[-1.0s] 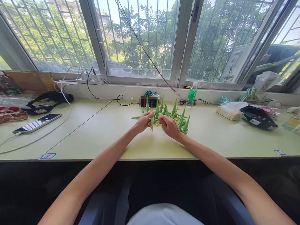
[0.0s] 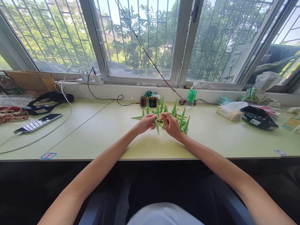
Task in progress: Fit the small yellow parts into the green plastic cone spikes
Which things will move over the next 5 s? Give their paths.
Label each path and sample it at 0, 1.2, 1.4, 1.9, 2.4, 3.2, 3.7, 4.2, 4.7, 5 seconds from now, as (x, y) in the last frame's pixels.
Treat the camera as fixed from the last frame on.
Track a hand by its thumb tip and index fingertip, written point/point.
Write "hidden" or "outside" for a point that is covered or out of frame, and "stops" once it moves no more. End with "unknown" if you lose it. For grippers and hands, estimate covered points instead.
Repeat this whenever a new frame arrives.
right hand: (162, 117)/(160, 117) (159, 120)/(158, 117) (159, 119)/(157, 119) (160, 119)/(159, 122) (160, 119)/(163, 125) (160, 118)/(163, 125) (162, 117)/(166, 126) (159, 119)/(159, 116) (160, 119)/(159, 120) (161, 118)/(162, 124)

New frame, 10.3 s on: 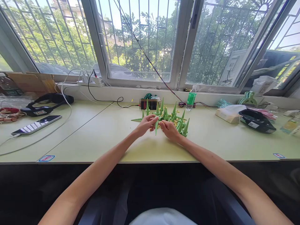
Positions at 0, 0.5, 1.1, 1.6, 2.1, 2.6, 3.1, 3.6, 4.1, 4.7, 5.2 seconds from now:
green plastic cone spike: (157, 125) (159, 128) (159, 127) (159, 126) (157, 123) (159, 126) (159, 126) (159, 124) (159, 119) (161, 121) (159, 117)
left hand: (159, 117)/(157, 121) (162, 123)/(160, 125) (162, 122)/(159, 123) (162, 121)/(158, 123) (159, 116)/(156, 121) (161, 119)/(157, 123) (162, 123)/(156, 124) (161, 118)/(158, 117) (156, 112)/(156, 130) (160, 117)/(161, 127) (162, 123)/(158, 124)
right hand: (159, 122)/(164, 129) (161, 119)/(167, 132) (161, 118)/(166, 130) (162, 118)/(164, 127) (161, 120)/(160, 124) (162, 119)/(164, 128) (162, 118)/(164, 128) (163, 117)/(164, 126) (164, 117)/(164, 125) (165, 117)/(166, 125) (164, 117)/(166, 125)

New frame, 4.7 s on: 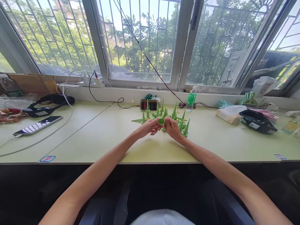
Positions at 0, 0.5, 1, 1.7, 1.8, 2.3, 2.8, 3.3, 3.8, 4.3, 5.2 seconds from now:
left hand: (160, 118)/(161, 128) (163, 124)/(159, 125) (162, 124)/(162, 121) (160, 119)/(158, 128) (161, 121)/(158, 128) (163, 124)/(160, 125) (162, 121)/(159, 127) (160, 116)/(161, 126) (161, 121)/(158, 125) (163, 124)/(163, 122) (161, 120)/(158, 127)

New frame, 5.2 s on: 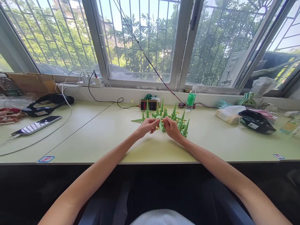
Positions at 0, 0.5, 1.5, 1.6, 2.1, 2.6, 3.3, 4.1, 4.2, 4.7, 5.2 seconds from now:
left hand: (160, 120)/(157, 127) (162, 124)/(161, 121) (161, 120)/(160, 119) (162, 121)/(159, 119) (161, 121)/(160, 121) (161, 121)/(160, 121) (162, 123)/(160, 118) (162, 124)/(159, 115) (162, 124)/(159, 115) (161, 124)/(159, 114) (161, 125)/(161, 118)

